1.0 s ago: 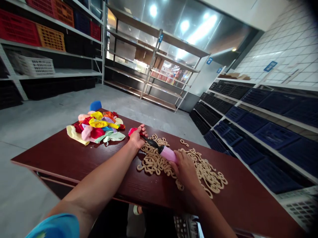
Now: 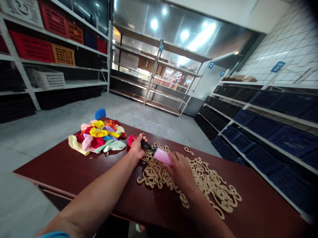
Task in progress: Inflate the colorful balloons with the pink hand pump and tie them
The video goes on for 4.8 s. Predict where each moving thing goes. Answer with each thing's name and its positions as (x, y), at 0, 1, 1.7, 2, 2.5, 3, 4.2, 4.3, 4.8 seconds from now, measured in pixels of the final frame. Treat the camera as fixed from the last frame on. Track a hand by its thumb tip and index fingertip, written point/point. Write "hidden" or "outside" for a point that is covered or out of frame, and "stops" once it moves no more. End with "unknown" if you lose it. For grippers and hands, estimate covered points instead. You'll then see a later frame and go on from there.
pink hand pump: (162, 156) (168, 154) (173, 154) (172, 152) stops
red Hello Kitty balloon: (131, 140) (138, 126) (150, 108) (148, 100) (147, 98) (135, 82) (139, 90) (144, 99) (130, 86)
left hand: (143, 134)/(143, 134) (152, 127)/(151, 121) (163, 125)/(161, 127) (160, 117)/(158, 119) (161, 117)/(158, 120) (152, 106)/(150, 106) (155, 111)/(153, 114) (161, 119)/(158, 122) (153, 109)/(150, 109)
right hand: (166, 163)/(168, 154) (173, 163)/(176, 155) (177, 161)/(179, 156) (177, 159)/(179, 154) (177, 160)/(179, 156) (177, 158)/(180, 153) (176, 160)/(178, 156) (176, 160)/(178, 156) (177, 159)/(179, 153)

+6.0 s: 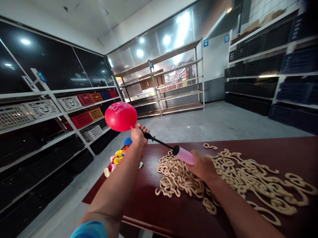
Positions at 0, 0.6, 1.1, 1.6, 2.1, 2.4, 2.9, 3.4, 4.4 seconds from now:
red Hello Kitty balloon: (121, 116) (120, 122) (133, 130) (112, 129) (138, 137) (118, 131) (140, 137) (111, 127) (116, 128)
left hand: (142, 125)/(140, 127) (146, 129)/(144, 131) (156, 136)/(154, 139) (140, 132)/(138, 133) (160, 138)/(159, 141) (144, 133)/(142, 135) (159, 139)/(158, 142) (137, 131)/(135, 133) (140, 132)/(138, 134)

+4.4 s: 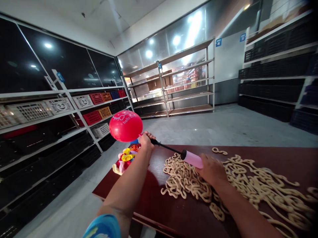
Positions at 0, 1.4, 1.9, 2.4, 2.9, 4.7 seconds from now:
pink hand pump: (191, 159) (189, 160) (189, 160) (189, 159) (190, 161) (231, 177)
red Hello Kitty balloon: (126, 126) (143, 137) (128, 131) (131, 133) (136, 135) (210, 127)
left hand: (148, 132)/(146, 134) (162, 137)/(161, 138) (151, 134)/(150, 136) (154, 135)/(153, 136) (158, 137)/(157, 139) (203, 167)/(200, 173)
right hand: (199, 165)/(200, 161) (196, 166)/(198, 161) (197, 166)/(198, 162) (197, 166)/(197, 160) (196, 167)/(198, 162) (195, 158)/(194, 159)

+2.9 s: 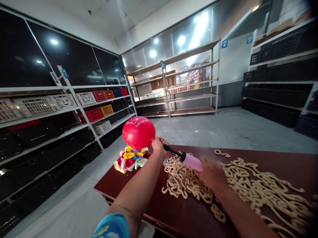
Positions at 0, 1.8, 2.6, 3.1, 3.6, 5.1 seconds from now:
pink hand pump: (192, 161) (230, 178) stops
red Hello Kitty balloon: (139, 133) (215, 129) (168, 123) (165, 129) (180, 138) (178, 138)
beige S-shaped hook: hidden hidden (193, 169) (186, 161) (190, 162) (174, 153)
left hand: (160, 137)/(160, 138) (205, 168)/(203, 173) (170, 148)/(170, 151) (168, 147)/(171, 149) (178, 152)/(182, 154) (176, 152)/(176, 158)
right hand: (198, 167)/(200, 163) (198, 159)/(196, 160) (188, 167)/(186, 166) (189, 161)/(188, 162) (192, 158)/(193, 161) (188, 152)/(187, 161)

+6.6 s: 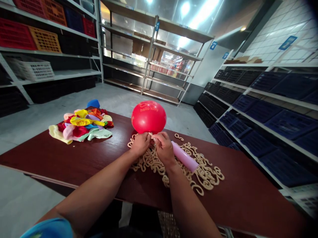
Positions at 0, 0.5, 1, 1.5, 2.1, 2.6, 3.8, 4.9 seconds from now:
red Hello Kitty balloon: (149, 118) (156, 119) (149, 119) (154, 120) (151, 120) (150, 122) hidden hidden
yellow balloon: (80, 121) (80, 121) (80, 121) (80, 121) (80, 121) (80, 121) (80, 121) (114, 124)
beige S-shaped hook: (151, 136) (153, 139) (156, 138) (156, 140) (154, 141) (161, 139) hidden hidden
left hand: (150, 134)/(150, 141) (152, 139)/(152, 145) (157, 138)/(157, 144) (156, 139)/(156, 143) (157, 139)/(157, 144) (160, 143)/(157, 148) unknown
right hand: (156, 139)/(151, 137) (154, 138)/(155, 142) (159, 137)/(159, 139) (160, 135)/(159, 136) (156, 137)/(156, 140) (166, 135)/(165, 136) (161, 137)/(162, 131) (155, 140)/(155, 134)

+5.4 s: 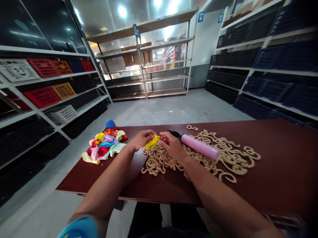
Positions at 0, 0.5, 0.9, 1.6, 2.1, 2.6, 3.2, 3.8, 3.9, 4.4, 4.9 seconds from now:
pink hand pump: (197, 145) (197, 145) (197, 145) (175, 151) (170, 151) (160, 143) (159, 142) (161, 135) stops
yellow balloon: (153, 142) (159, 137) (147, 139) (125, 142) (125, 141) (120, 141) (123, 140) (98, 94) (103, 105) (112, 95) (115, 94)
left hand: (155, 137)/(157, 137) (155, 131)/(167, 146) (151, 132)/(154, 131) (137, 131)/(135, 130) (138, 131)/(138, 130) (133, 128)/(133, 129) (126, 126)/(131, 136) (113, 96)/(112, 105) (120, 98)/(119, 108) (130, 95)/(130, 105) (134, 94)/(134, 105)
right hand: (161, 141)/(160, 135) (166, 137)/(162, 137) (160, 142)/(157, 140) (187, 160)/(185, 148) (180, 161)/(179, 148) (170, 149)/(167, 139) (167, 147)/(167, 141) (168, 143)/(170, 135) stops

